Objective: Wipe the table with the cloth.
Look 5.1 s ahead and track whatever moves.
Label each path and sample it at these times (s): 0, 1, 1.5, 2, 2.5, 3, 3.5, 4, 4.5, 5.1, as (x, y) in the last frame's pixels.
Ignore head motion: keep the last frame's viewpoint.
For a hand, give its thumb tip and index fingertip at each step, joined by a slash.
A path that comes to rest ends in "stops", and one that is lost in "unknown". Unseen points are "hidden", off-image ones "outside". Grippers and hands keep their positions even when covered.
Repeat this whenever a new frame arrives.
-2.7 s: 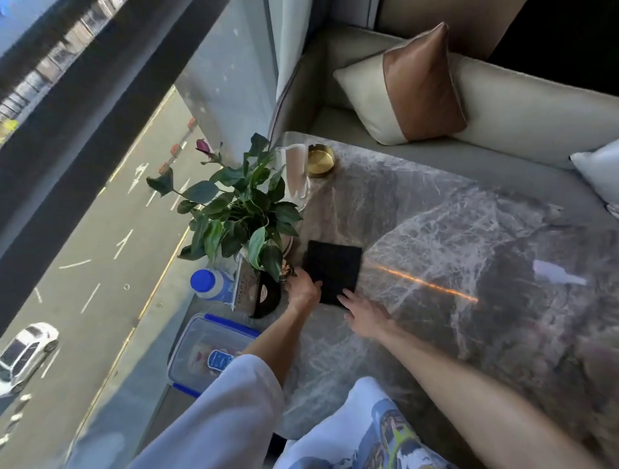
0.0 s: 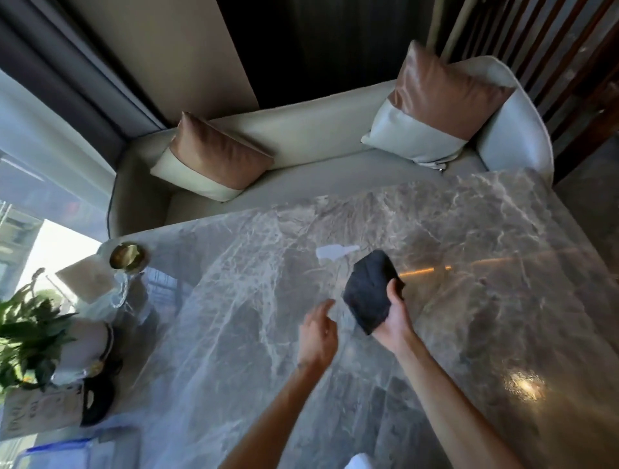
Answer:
dark gray folded cloth: (371, 290) (378, 235) (336, 243) (319, 252) (322, 254) (322, 245) (312, 260) (334, 283) (364, 258) (323, 242)
left hand: (325, 322)/(330, 301) (287, 286)/(278, 266) stops
right hand: (390, 276)/(360, 282) (368, 240)/(382, 235) (324, 249)/(339, 239) (294, 265)/(312, 250) (298, 256)/(310, 238) (303, 250)/(310, 231) (295, 271)/(295, 250) (320, 298)/(314, 278) (353, 265)/(349, 245) (311, 253)/(306, 233)

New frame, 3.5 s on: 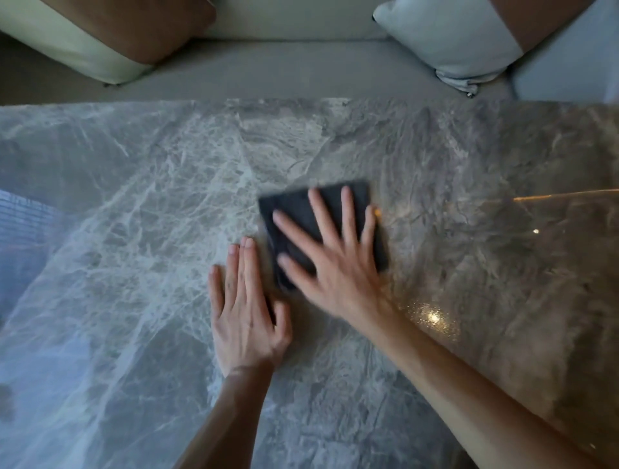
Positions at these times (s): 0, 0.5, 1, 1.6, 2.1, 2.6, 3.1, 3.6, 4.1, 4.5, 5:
dark gray folded cloth: (322, 235) (367, 286) (426, 240) (343, 199) (389, 295) (481, 193) (317, 449) outside hidden hidden outside
left hand: (276, 302)/(247, 243) (275, 301)/(246, 242) (271, 296)/(245, 243) (273, 296)/(246, 244) (273, 299)/(249, 243) (276, 294)/(249, 241) (237, 452)/(199, 394) outside unknown
right hand: (285, 257)/(286, 212) (336, 313)/(326, 273) (399, 249)/(395, 210) (317, 219)/(307, 175) (377, 326)/(346, 292) (460, 196)/(468, 155) outside outside unknown

